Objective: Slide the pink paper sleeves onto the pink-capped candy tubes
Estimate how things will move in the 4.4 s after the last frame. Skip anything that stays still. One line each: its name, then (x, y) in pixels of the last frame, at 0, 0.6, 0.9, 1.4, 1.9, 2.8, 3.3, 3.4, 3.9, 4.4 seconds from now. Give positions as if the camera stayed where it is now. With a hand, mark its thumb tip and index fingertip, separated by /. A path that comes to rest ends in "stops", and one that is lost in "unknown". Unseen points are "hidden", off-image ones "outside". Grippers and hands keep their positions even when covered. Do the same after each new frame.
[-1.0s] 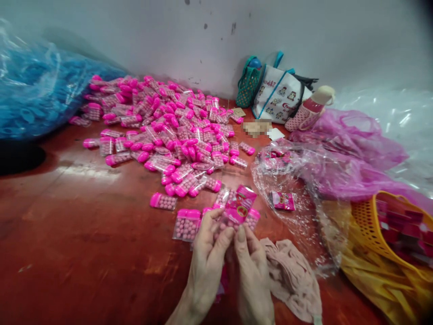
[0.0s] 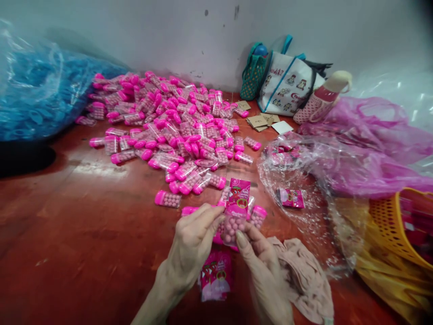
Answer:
pink-capped candy tube: (235, 225) (231, 230) (227, 234) (230, 231) (230, 225) (231, 230) (218, 229) (218, 229) (219, 233) (215, 246)
pink printed sleeve: (238, 198) (234, 201) (228, 207) (231, 213) (236, 209) (234, 213) (213, 211) (214, 213) (215, 220) (216, 245)
left hand: (222, 218)/(232, 213) (220, 225)/(224, 233) (216, 236)/(225, 236) (227, 238)/(231, 233) (227, 233)/(229, 238) (227, 241)/(222, 218) (216, 211)/(217, 222) (216, 213)/(216, 225) (219, 223)/(221, 226) (221, 249)/(225, 242)
right hand: (239, 235)/(238, 221) (234, 238)/(230, 227) (230, 240)/(228, 231) (240, 228)/(235, 219) (230, 232)/(225, 234) (228, 225)/(224, 220) (213, 242)/(212, 250) (213, 242)/(212, 251) (212, 243)/(209, 256) (212, 265)/(204, 265)

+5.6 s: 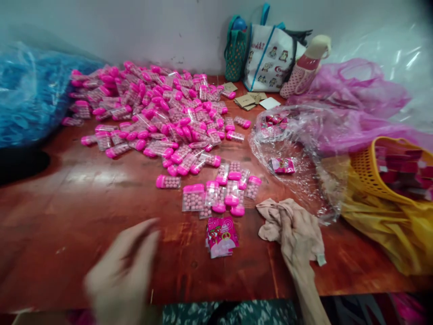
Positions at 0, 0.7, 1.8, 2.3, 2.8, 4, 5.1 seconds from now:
pink printed sleeve: (223, 237) (223, 237) (227, 234) (221, 229) (219, 227) (212, 225) (188, 212)
pink-capped candy tube: (232, 193) (232, 193) (232, 193) (232, 193) (232, 193) (232, 193) (221, 224)
right hand: (286, 217)/(280, 215) (285, 229)/(290, 215) (239, 235)/(240, 250) (224, 240)/(226, 257) (224, 236)/(223, 246) (218, 232)/(220, 244) (224, 226)/(217, 216)

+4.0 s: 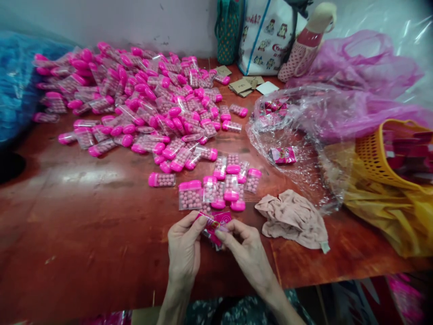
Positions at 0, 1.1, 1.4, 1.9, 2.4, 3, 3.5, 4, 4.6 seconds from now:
pink printed sleeve: (210, 226) (183, 213) (187, 215) (188, 205) (188, 201) (194, 192) (204, 196) (203, 199) (210, 194)
pink-capped candy tube: (231, 188) (218, 223) (214, 237) (209, 229) (211, 225) (212, 219) (216, 220) (213, 222) (217, 222)
left hand: (208, 216)/(207, 216) (172, 205)/(171, 203) (182, 208)/(180, 205) (189, 206)/(186, 194) (206, 207)/(206, 198) (204, 206)/(212, 208) (208, 203)/(219, 203) (217, 212)/(217, 213) (218, 210)/(227, 208)
right hand: (218, 232)/(221, 244) (224, 226)/(216, 216) (211, 230)/(206, 245) (210, 229)/(202, 233) unknown

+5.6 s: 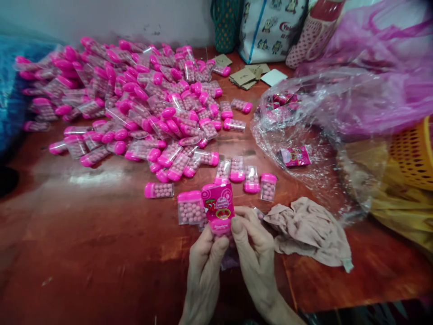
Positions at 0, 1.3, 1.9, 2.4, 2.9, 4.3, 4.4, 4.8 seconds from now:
pink printed sleeve: (219, 205) (223, 203) (213, 193) (199, 200) (194, 203) (187, 213) (194, 217) (186, 212)
pink-capped candy tube: (223, 236) (222, 229) (220, 221) (220, 226) (214, 225) (208, 232) (212, 235) (212, 228)
left hand: (226, 234)/(231, 218) (220, 228)/(221, 220) (212, 217)/(219, 215) (208, 215)/(216, 221) (204, 215)/(211, 216) unknown
right hand: (236, 221)/(222, 217) (225, 222)/(219, 223) (229, 226)/(226, 206) (225, 233)/(215, 230) (221, 237)/(217, 219) (218, 243)/(214, 226) (218, 252)/(216, 225) (207, 240)/(206, 217)

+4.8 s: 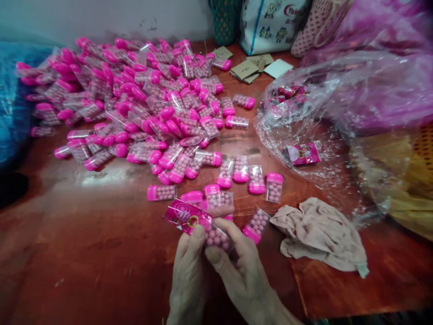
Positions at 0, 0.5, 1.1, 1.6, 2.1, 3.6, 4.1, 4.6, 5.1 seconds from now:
pink printed sleeve: (187, 218) (187, 220) (194, 213) (191, 223) (201, 209) (205, 267) hidden hidden hidden
pink-capped candy tube: (215, 235) (215, 237) (220, 230) (217, 241) (215, 232) (205, 269) hidden hidden hidden
left hand: (203, 223)/(213, 213) (200, 220)/(186, 203) (206, 227)/(207, 209) (217, 236)/(223, 233) unknown
right hand: (211, 248)/(209, 222) (210, 252)/(209, 224) (214, 241)/(211, 230) (215, 246)/(210, 226) (225, 253)/(212, 235) unknown

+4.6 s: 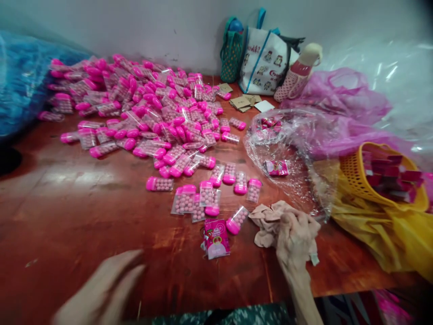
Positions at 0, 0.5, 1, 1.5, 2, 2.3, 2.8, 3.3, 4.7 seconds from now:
pink printed sleeve: (216, 238) (216, 235) (230, 236) (221, 230) (215, 229) (210, 224) (210, 224) (207, 236) (204, 243)
pink printed sleeve: hidden hidden (210, 237) (215, 246) stops
right hand: (282, 216)/(278, 214) (220, 236)/(223, 245) (231, 241)/(230, 240) (229, 237)/(229, 255) (217, 239)/(219, 254) (220, 234)/(217, 228) (214, 233)/(217, 229) (215, 237)/(215, 243) (213, 238)/(214, 233)

